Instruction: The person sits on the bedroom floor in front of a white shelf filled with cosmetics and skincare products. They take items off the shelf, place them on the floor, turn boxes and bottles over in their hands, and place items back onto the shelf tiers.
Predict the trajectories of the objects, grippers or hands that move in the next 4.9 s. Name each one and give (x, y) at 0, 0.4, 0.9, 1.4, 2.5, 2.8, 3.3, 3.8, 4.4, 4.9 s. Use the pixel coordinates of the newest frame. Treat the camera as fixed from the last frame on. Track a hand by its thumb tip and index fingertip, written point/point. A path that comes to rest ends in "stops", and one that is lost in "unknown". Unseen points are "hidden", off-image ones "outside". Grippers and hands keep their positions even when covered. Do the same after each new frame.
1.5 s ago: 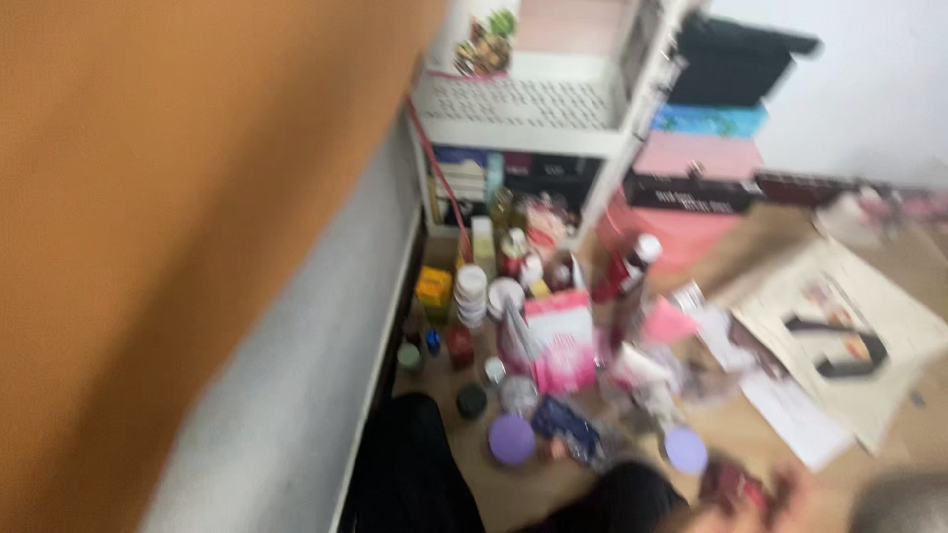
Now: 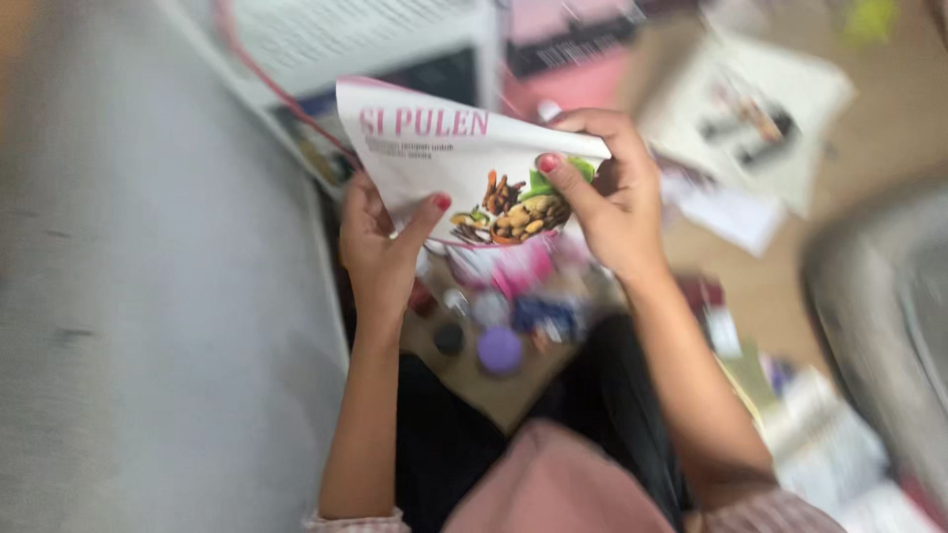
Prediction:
white and pink Si Pulen pouch: (474, 170) (675, 460) (812, 429) (775, 419) stops
flat black box: (414, 83) (414, 83) (414, 83) (414, 83) (414, 83) (406, 101) (429, 111) (411, 97) (517, 212) (710, 348)
left hand: (445, 206)/(397, 169) (623, 424)/(624, 402) (616, 413)/(571, 341) (403, 295)/(366, 286) (373, 195)/(364, 180) (401, 134)/(397, 116) (419, 123)/(414, 105) (412, 153)/(399, 115) (492, 260)/(465, 240) (585, 346)/(580, 317)
right hand: (546, 162)/(567, 135) (692, 461)/(741, 432) (822, 434)/(872, 421) (827, 375)/(879, 351) (487, 147)/(467, 128) (438, 108)/(424, 104) (450, 124)/(448, 116) (446, 122)/(424, 98) (583, 231)/(620, 179) (760, 375)/(753, 365)

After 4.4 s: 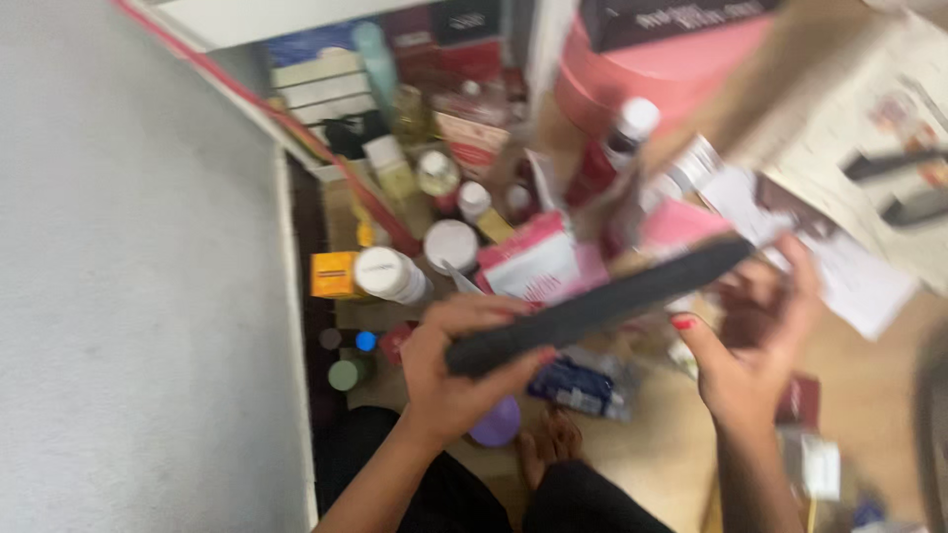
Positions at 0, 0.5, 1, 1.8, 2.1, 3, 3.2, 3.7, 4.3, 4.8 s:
flat black box: (600, 306) (807, 481) (807, 326) hidden hidden hidden hidden hidden hidden hidden
white box with black edges and bow print: (333, 118) (333, 118) (333, 118) (333, 118) (357, 115) (350, 107) (342, 94) (318, 109) (346, 105) (340, 91)
white tray of small perfume vials: hidden hidden hidden hidden hidden hidden hidden hidden (360, 162) (384, 164)
left hand: (539, 354)/(502, 320) (635, 450)/(631, 401) (596, 417)/(588, 373) (365, 109)/(363, 58) (349, 131)/(342, 88) (323, 124)/(327, 76) (313, 104)/(317, 60) (311, 145)/(290, 89) (314, 169)/(290, 155) (343, 144)/(351, 171)
right hand: (682, 321)/(759, 252) (864, 526)/(848, 498) (845, 342)/(844, 358) (395, 106)/(373, 78) (382, 114)/(360, 83) (372, 116)/(358, 76) (366, 103)/(351, 61) (358, 121)/(333, 77) (397, 122)/(391, 73) (404, 113)/(403, 63)

